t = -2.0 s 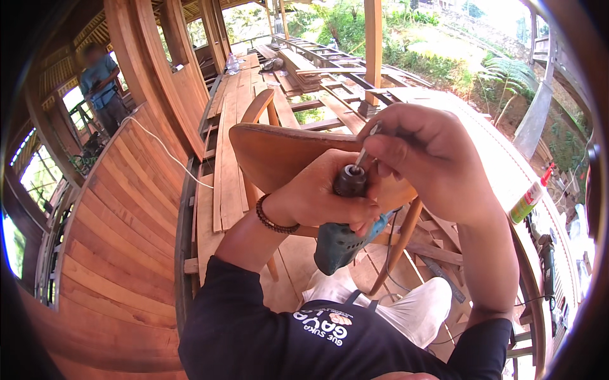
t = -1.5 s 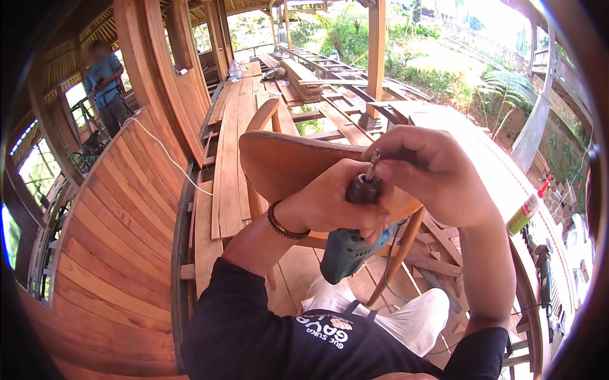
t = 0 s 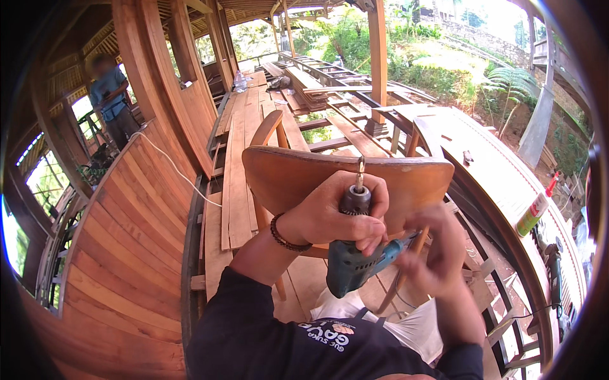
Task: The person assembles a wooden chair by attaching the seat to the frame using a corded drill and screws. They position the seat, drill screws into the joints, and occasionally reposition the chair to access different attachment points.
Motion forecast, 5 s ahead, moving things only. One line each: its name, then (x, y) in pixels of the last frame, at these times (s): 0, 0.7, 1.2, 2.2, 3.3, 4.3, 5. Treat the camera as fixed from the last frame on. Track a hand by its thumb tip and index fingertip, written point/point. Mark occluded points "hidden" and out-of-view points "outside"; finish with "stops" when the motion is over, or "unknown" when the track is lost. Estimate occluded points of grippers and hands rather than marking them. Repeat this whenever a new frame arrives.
teal corded drill: (354, 255) (354, 258) (352, 263) (355, 260) (403, 262) (419, 267) (409, 276)
wooden armchair: (338, 190) (338, 190) (338, 190) (338, 190) (338, 190) (335, 202) (336, 206)
metal drill bit: (361, 174) (344, 170) (337, 176) (345, 171) (431, 165) hidden hidden
right hand: (397, 252)/(412, 218) (374, 262)/(380, 247) (364, 267)/(377, 253) (370, 268)/(379, 254) (399, 279)/(419, 270) (415, 285)/(423, 280) (410, 291)/(414, 286)

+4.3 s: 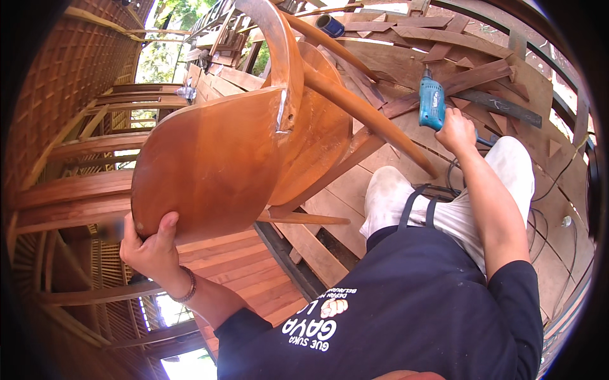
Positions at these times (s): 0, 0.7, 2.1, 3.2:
teal corded drill: (433, 104) (435, 117) (407, 102) (407, 102)
wooden armchair: (271, 147) (275, 149) (291, 149) (286, 141)
left hand: (174, 208)/(147, 205) (179, 212)/(150, 207) (166, 260)/(158, 240) (166, 253)/(158, 235)
right hand: (444, 130)/(450, 116) (448, 135)/(450, 124) (276, 205)/(262, 190) (274, 193)/(260, 179)

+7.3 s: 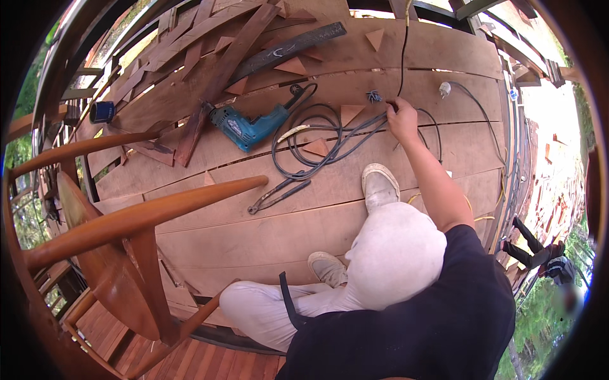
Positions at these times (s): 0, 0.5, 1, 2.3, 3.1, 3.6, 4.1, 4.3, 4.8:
teal corded drill: (243, 128) (243, 128) (243, 128) (243, 128) (243, 128) (243, 128) (243, 128) (238, 129) (210, 96)
metal drill bit: hidden hidden hidden (163, 127) (163, 127) (163, 127) (182, 116) (188, 113) (127, 159)
right hand: (389, 105)/(388, 100) (380, 101)/(376, 95) (382, 93)/(381, 87) (65, 293)/(64, 292) (65, 288)/(62, 282) (189, 93)/(191, 88) (264, 125)/(252, 104) (271, 131)/(243, 109) (253, 130)/(245, 101)

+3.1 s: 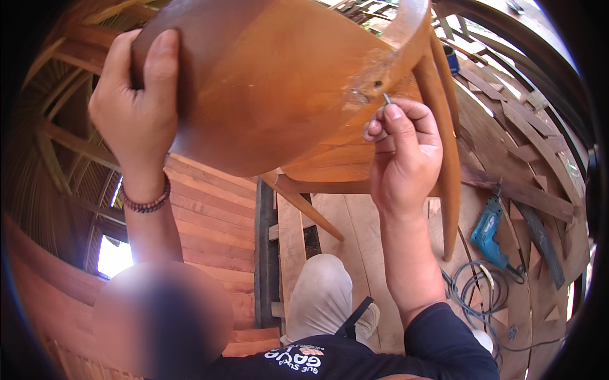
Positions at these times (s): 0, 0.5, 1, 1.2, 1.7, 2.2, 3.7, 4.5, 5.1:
teal corded drill: (488, 231) (488, 231) (488, 231) (485, 224) (532, 232) (443, 222) (386, 202) (388, 197) (388, 192)
wooden armchair: (333, 114) (325, 112) (317, 111) (314, 110) (325, 115) (336, 122) (350, 110) (358, 101) (359, 95)
metal drill bit: (498, 176) (498, 176) (497, 179) (497, 180) (475, 149) (412, 86) (311, 105) (353, 115) (354, 116)
right hand: (395, 106)/(396, 99) (512, 177)/(514, 176) (488, 245)/(502, 228) (484, 252)/(499, 223) (509, 269)/(521, 248) (430, 293)/(436, 238) (399, 258)/(395, 203) (402, 240)/(383, 196) (404, 234)/(384, 191)

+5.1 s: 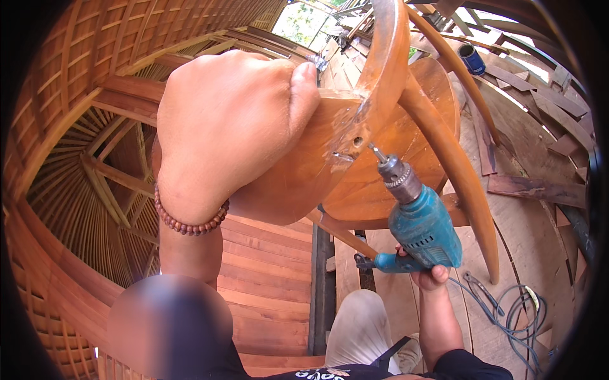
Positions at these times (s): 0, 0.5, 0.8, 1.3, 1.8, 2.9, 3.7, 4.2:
teal corded drill: (422, 226) (421, 228) (419, 228) (416, 226) (416, 225) (416, 219) (445, 229) (505, 208)
wooden armchair: (357, 147) (359, 145) (362, 143) (358, 141) (358, 140) (355, 138) (348, 155) (337, 162)
metal drill bit: (378, 154) (373, 160) (370, 162) (373, 163) (371, 161) (370, 155) (403, 156) (484, 97)
left hand: (300, 67)/(273, 90) (297, 67)/(266, 95) (297, 68)/(268, 94) (297, 68)/(269, 93) (296, 69)/(269, 93) (297, 64)/(269, 90) (300, 74)/(278, 93) (179, 119)/(174, 124)
right hand: (437, 268)/(421, 223) (435, 268)/(423, 217) (432, 268)/(422, 220) (428, 267)/(419, 219) (428, 266)/(419, 216) (430, 258)/(416, 215) (461, 268)/(445, 221) (517, 254)/(497, 203)

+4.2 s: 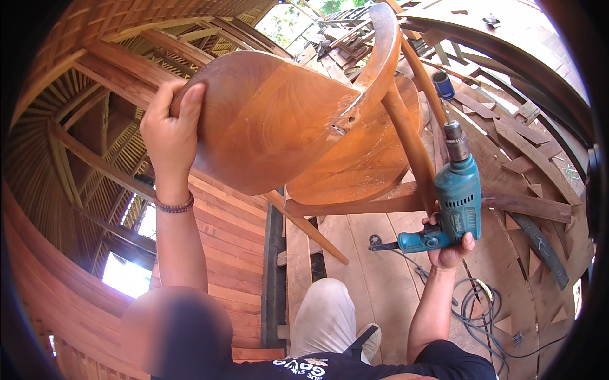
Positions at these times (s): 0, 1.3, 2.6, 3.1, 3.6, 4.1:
teal corded drill: (457, 199) (513, 280) hidden outside hidden hidden
wooden armchair: (328, 138) (276, 94) (274, 137) (311, 163) (316, 171) (314, 176)
metal drill bit: (446, 112) (468, 214) hidden hidden hidden hidden
left hand: (205, 74)/(192, 80) (182, 142)/(202, 141) (201, 178)/(211, 159) (228, 187)/(244, 190) (246, 183)/(252, 180) (247, 183)/(253, 182)
right hand: (469, 235)/(450, 197) (504, 310)/(526, 287) outside outside outside outside

